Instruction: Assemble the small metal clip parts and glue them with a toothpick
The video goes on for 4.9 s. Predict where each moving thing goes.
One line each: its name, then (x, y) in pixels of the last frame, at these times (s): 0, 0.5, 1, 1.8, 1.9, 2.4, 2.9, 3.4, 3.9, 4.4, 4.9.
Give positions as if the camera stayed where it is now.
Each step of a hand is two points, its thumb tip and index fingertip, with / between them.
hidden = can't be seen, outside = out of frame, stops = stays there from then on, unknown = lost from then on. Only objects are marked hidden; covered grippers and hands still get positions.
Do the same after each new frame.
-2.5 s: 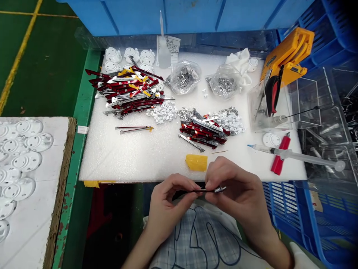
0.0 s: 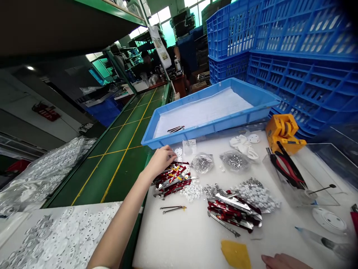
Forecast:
red and silver clip: hidden hidden (194, 184) outside outside outside outside outside outside outside outside
wooden toothpick: (257, 239) (257, 239) (257, 239) (257, 239) (257, 239) (257, 239) (257, 239) (257, 239) (257, 239) (257, 239) (260, 252)
left hand: (176, 157)/(177, 160) (177, 163)/(177, 164) (191, 185)/(192, 187) outside outside outside outside outside outside (223, 265)/outside outside

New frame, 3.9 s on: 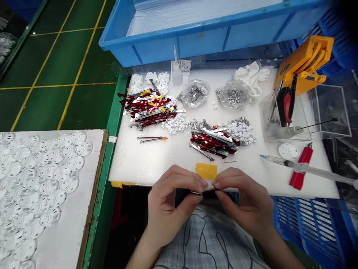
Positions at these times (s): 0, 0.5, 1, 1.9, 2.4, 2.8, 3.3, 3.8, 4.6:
red and silver clip: (202, 192) (199, 184) (198, 186) (199, 184) stops
wooden toothpick: (229, 162) (229, 162) (227, 170) (222, 170) (214, 173) stops
left hand: (203, 196)/(204, 198) (197, 178)/(200, 183) (200, 183)/(204, 188) (202, 183)/(204, 186) (204, 183)/(205, 185) stops
right hand: (217, 189)/(215, 193) (239, 167)/(241, 161) (231, 170)/(226, 171) (222, 170)/(219, 170) (220, 174)/(218, 172) stops

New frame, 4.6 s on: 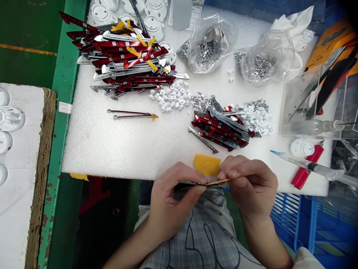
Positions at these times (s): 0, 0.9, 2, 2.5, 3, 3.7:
wooden toothpick: (230, 179) (253, 169) (242, 160) stops
long metal needle with black handle: outside outside outside (337, 154) (296, 203) (271, 192)
left hand: (206, 182)/(209, 186) (201, 180)/(204, 187) (192, 175)/(205, 183) (197, 177)/(205, 185) (200, 179)/(204, 183) (200, 178)/(204, 184)
right hand: (231, 178)/(231, 177) (252, 170)/(251, 169) outside unknown

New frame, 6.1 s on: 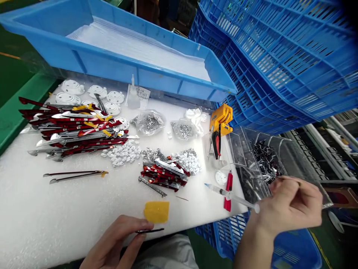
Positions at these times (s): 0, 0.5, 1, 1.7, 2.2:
red and silver clip: hidden (148, 236) (144, 249) outside (167, 254)
long metal needle with black handle: (267, 176) (248, 175) (223, 174) stops

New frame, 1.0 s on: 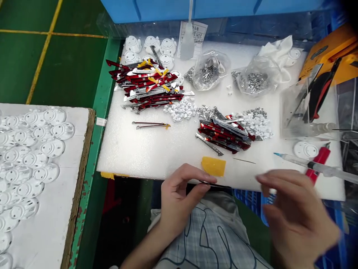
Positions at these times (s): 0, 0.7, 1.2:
red and silver clip: (211, 185) (211, 198) (233, 195)
left hand: (210, 181)/(211, 182) (217, 199)/(218, 199) (208, 185)/(207, 188)
right hand: (254, 199)/(256, 183) (221, 197)/(219, 198) (221, 192)/(227, 196)

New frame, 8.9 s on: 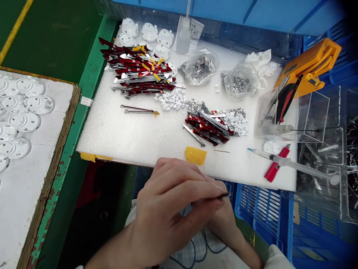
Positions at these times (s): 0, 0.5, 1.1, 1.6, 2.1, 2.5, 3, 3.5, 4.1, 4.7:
red and silver clip: (216, 197) (203, 182) (205, 191) (203, 185) (187, 168) (193, 169) (195, 167) stops
wooden toothpick: (222, 151) (222, 151) (222, 151) (222, 151) (222, 151) (220, 149) (213, 155) (214, 154) (207, 156) (207, 156)
left hand: (224, 195)/(234, 201) (216, 185)/(209, 188) (216, 194)/(212, 196) (217, 189)/(209, 190) (185, 164)/(188, 168) (193, 168)/(196, 171) (193, 165)/(195, 169) stops
right hand: (198, 184)/(184, 207) (209, 198)/(196, 208) (211, 190)/(207, 184) (208, 184)/(204, 180) (234, 161)/(242, 158) (224, 148)/(221, 151) (209, 155)/(205, 157) (214, 152)/(211, 156) (214, 154)/(209, 157) (213, 155)/(208, 158)

